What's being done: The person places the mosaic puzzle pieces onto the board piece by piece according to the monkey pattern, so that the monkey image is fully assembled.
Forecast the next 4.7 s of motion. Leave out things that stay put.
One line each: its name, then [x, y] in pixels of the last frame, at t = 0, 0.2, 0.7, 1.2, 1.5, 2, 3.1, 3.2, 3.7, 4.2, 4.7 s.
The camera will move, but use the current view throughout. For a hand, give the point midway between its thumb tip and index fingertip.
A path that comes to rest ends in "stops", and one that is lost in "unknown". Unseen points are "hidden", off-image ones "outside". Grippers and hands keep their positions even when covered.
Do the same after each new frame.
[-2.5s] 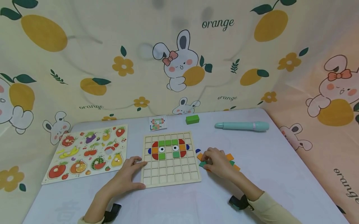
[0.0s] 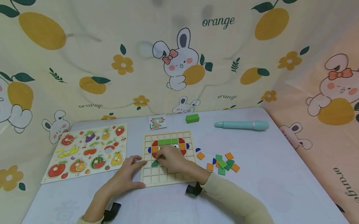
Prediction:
orange square tile: [210, 167] [210, 167] [210, 167] [209, 167] [209, 166] [178, 161] [162, 162] stops
right hand: [160, 160] [173, 154] [213, 160] [210, 167] [209, 167] [181, 160] [163, 161] [163, 161] [168, 162] [205, 153] [203, 156]

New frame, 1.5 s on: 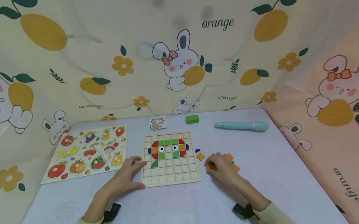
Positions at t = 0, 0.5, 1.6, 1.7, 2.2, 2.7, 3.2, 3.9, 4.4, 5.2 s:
orange square tile: [209, 167] [178, 162] [162, 163] stops
orange square tile: [200, 156] [200, 156] [200, 156] [200, 156] [200, 156] [200, 156] [200, 157] [177, 160] [169, 162] [168, 163]
right hand: [209, 168] [181, 160] [163, 162] [163, 162] [168, 162] [204, 153] [203, 156] [179, 159] [171, 161] [173, 163]

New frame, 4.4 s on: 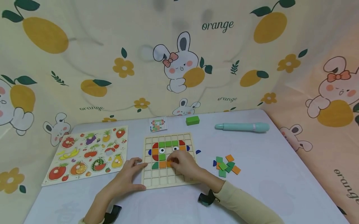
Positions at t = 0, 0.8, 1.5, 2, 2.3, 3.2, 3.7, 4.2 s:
dark green square tile: [222, 174] [222, 174] [222, 174] [222, 174] [222, 174] [222, 176] [206, 182] [170, 169]
right hand: [172, 163] [174, 165] [217, 157] [233, 161] [230, 170] [225, 177] [206, 183] [171, 169]

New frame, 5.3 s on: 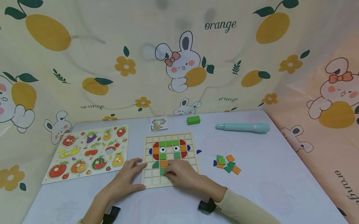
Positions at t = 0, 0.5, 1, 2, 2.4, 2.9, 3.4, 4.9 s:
light green square tile: [222, 161] [222, 161] [221, 161] [155, 169] [155, 172] stops
orange square tile: [230, 159] [230, 159] [230, 159] [230, 159] [230, 159] [230, 159] [230, 159] [211, 157]
right hand: [169, 175] [216, 159] [224, 163] [159, 168] [158, 170] [160, 172] [180, 166] [212, 156]

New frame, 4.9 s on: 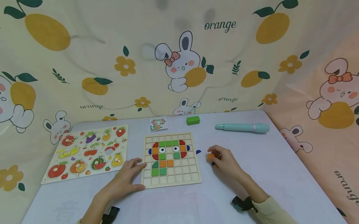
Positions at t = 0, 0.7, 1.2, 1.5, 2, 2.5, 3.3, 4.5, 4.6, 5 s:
orange square tile: [210, 157] [170, 168] [171, 170] stops
dark green quarter-circle tile: [228, 169] [228, 169] [228, 169] [228, 169] [228, 169] [228, 169] [228, 170] [221, 171] [212, 169] [188, 168]
right hand: [212, 156] [171, 169] [172, 170] [173, 171] [173, 171] [174, 174] [226, 166] [222, 172] [213, 171] [190, 165]

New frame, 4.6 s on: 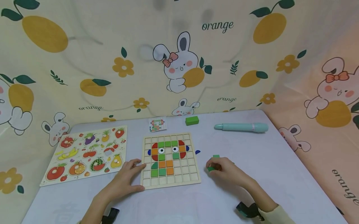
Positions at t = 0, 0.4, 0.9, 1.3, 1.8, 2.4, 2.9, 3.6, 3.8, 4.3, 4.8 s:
dark green quarter-circle tile: [211, 169] [187, 168] [178, 170] stops
right hand: [212, 171] [189, 165] [180, 167] [178, 168] [177, 169] [178, 170] [188, 165] [228, 158] [227, 160] [230, 161] [218, 156]

